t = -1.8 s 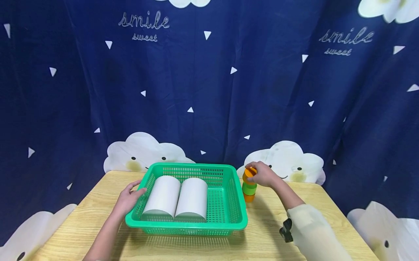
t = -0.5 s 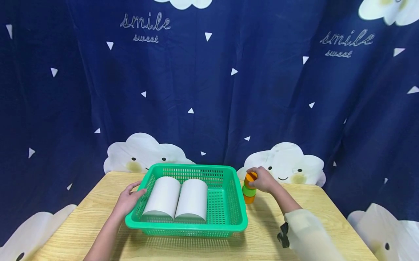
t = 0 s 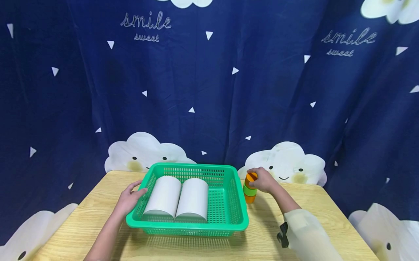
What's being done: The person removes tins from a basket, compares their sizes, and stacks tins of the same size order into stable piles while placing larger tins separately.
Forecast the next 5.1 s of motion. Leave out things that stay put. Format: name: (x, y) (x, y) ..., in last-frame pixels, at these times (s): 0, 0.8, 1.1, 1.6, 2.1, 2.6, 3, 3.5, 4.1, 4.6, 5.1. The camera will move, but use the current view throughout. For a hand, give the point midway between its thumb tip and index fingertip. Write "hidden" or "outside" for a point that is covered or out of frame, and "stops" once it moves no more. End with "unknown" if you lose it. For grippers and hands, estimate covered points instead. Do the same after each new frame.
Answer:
right hand: (251, 178) (250, 178) (250, 178) (250, 173) (246, 169) (234, 171) (223, 176) (212, 185) (206, 188) stops

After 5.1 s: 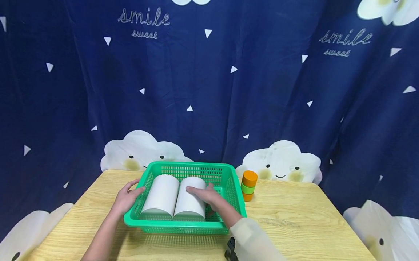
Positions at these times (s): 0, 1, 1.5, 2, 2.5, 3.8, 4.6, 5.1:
large white tin: (191, 198) (193, 198) (195, 194) (199, 190) (206, 184) (227, 180) (240, 178) (247, 180)
right hand: (203, 185) (201, 187) (200, 180) (203, 174) (211, 167) (232, 163) (245, 162) (253, 164)

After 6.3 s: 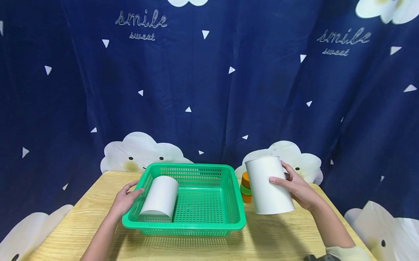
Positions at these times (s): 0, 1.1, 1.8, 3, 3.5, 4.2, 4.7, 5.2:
large white tin: (269, 186) (283, 187) (285, 191) (280, 188) (274, 188) (272, 187) stops
right hand: (276, 169) (292, 172) (296, 179) (287, 179) (281, 180) (279, 181) stops

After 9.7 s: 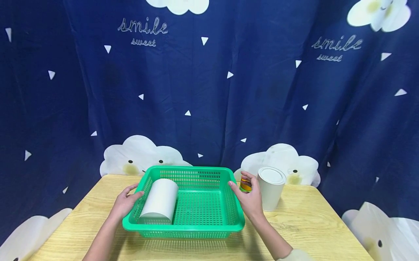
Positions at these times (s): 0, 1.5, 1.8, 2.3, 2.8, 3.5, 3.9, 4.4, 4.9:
large white tin: (159, 201) (159, 201) (159, 201) (159, 201) (159, 201) (160, 201) (164, 199) (172, 198) (179, 197)
right hand: (237, 178) (181, 188) (178, 187) (172, 188) (170, 190) (168, 192) (171, 191) (177, 187) (185, 184)

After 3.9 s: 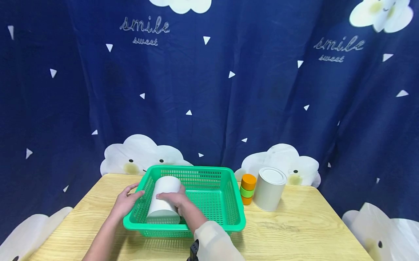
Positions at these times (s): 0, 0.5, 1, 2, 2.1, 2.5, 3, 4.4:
large white tin: (165, 199) (173, 198) (180, 196) (197, 190) (199, 190) (209, 190) (220, 193) (241, 190)
right hand: (172, 190) (178, 186) (186, 183) (203, 175) (206, 175) (214, 176) (225, 179) (247, 178)

